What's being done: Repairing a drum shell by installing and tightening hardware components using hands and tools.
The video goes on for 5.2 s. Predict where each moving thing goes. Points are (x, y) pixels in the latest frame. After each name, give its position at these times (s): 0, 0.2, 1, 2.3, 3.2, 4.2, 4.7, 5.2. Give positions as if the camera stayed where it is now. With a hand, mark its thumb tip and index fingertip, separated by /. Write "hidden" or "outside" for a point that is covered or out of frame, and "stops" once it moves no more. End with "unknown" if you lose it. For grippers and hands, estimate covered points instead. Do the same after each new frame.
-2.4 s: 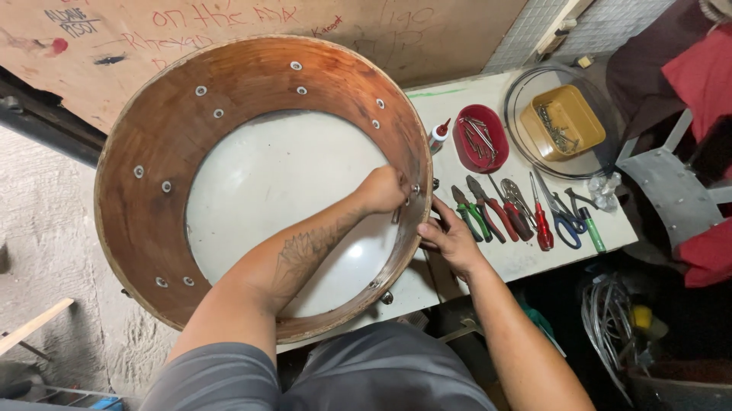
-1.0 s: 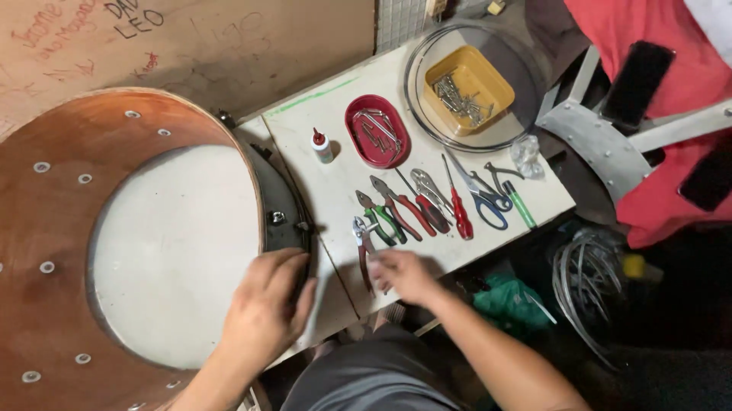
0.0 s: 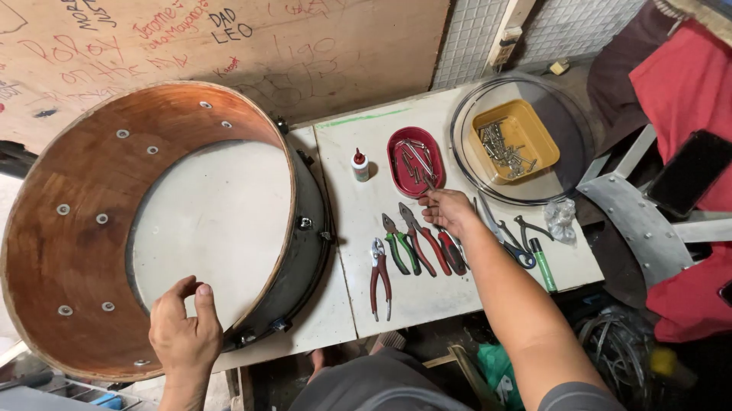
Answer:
wooden drum shell: (162, 231) (162, 231) (162, 231) (160, 221) (166, 225) (180, 220) (183, 222) (185, 226)
left hand: (203, 290)/(192, 281) (203, 290)/(192, 282) (207, 287)/(194, 279) (213, 289)/(203, 280) (66, 306)/(41, 302) (89, 325)/(85, 311) (105, 339)/(87, 323) (103, 342)/(81, 324)
right hand: (431, 194)/(424, 196) (428, 195)/(422, 197) (428, 238)/(430, 233) (316, 225)/(312, 207) (299, 232)/(328, 202) (272, 253)/(306, 245) (244, 294)/(287, 258) (244, 295)/(267, 308)

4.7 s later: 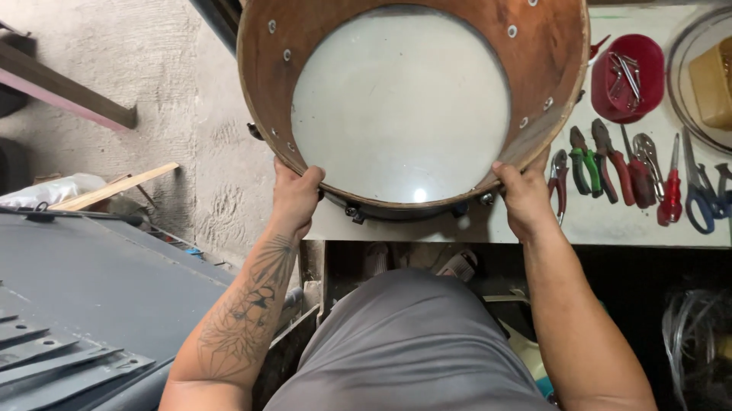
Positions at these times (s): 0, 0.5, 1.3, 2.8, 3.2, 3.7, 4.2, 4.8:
wooden drum shell: (412, 69) (414, 74) (403, 80) (373, 78) (371, 80) (373, 71) (390, 75) (329, 98)
left hand: (320, 170)/(292, 153) (325, 171)/(288, 152) (229, 148)/(225, 142) (313, 195)/(313, 182) (381, 212)/(365, 191) (468, 191)/(468, 179) (383, 177)/(360, 169) (472, 217)/(487, 185)
right hand: (490, 154)/(533, 130) (493, 154)/(501, 177) (543, 140)/(547, 102) (502, 154)/(508, 161) (492, 152)/(495, 141) (487, 167)/(525, 121) (548, 146)/(566, 91) (480, 158)/(551, 94)

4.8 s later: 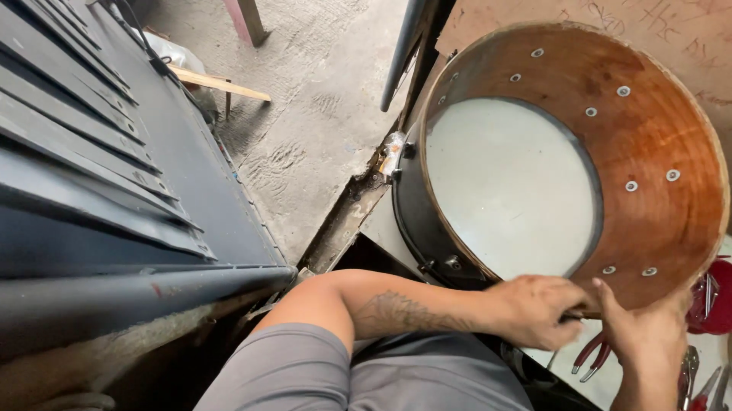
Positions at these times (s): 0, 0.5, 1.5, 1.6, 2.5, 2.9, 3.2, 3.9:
wooden drum shell: (566, 169) (563, 166) (572, 195) (569, 196) (573, 199) (556, 190) (558, 188) (551, 175)
left hand: (578, 328)/(597, 310) (503, 215)/(478, 203) (532, 279)/(522, 261) (503, 267)/(490, 241) (594, 364)/(579, 343) (533, 332)/(538, 341) (533, 340)/(538, 326) (454, 273)/(452, 263)
right hand: (597, 283)/(692, 275) (637, 293)/(651, 286) (659, 310)/(679, 285) (669, 304)/(689, 276) (668, 323)/(691, 321) (680, 270)/(692, 251) (728, 258)/outside (658, 277)/(683, 287)

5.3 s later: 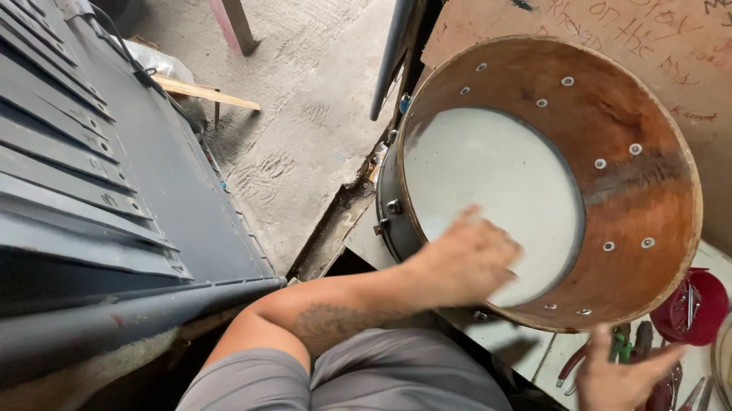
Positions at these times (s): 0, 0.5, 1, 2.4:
wooden drum shell: (543, 185) (559, 192) (556, 196) (549, 189)
left hand: (514, 281)/(515, 254) (514, 374)/(512, 331) (452, 207)/(431, 194) (480, 252)/(451, 230)
right hand: (603, 324)/(686, 352) (625, 325)/(639, 308) (655, 261)/(691, 245) (630, 332)/(662, 325)

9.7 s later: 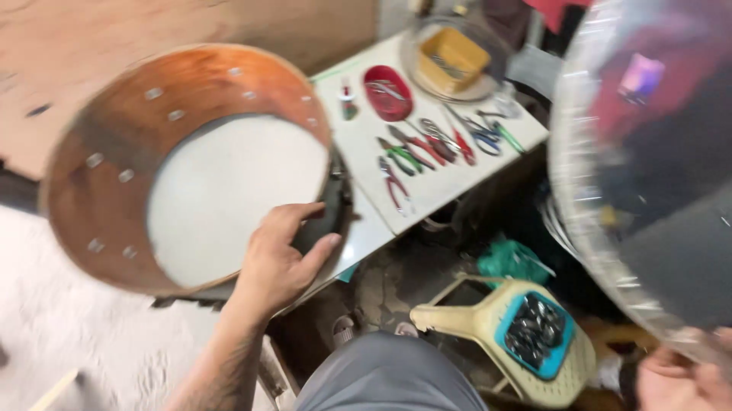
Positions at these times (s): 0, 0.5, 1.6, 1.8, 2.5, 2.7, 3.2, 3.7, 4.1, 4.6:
clear plastic drumhead: (658, 171) (308, 121) (203, 156) (205, 161) (207, 159) (205, 158) stops
left hand: (332, 238)/(319, 208) (165, 271)/(154, 254) (118, 284)/(96, 278) (119, 291)/(97, 283) (91, 300)/(73, 293) (125, 292)/(94, 277) (194, 315)/(160, 301) (114, 330)/(86, 322) (159, 303)/(133, 291) (161, 313)/(132, 300)
right hand: (703, 361)/(723, 337) (419, 270)/(408, 234) (319, 217)/(330, 230) (316, 224)/(325, 232) (347, 195)/(353, 197) (328, 200)/(342, 167) (343, 136)/(351, 121) (337, 174)/(350, 151) (330, 186)/(338, 157) (334, 174)/(343, 142)

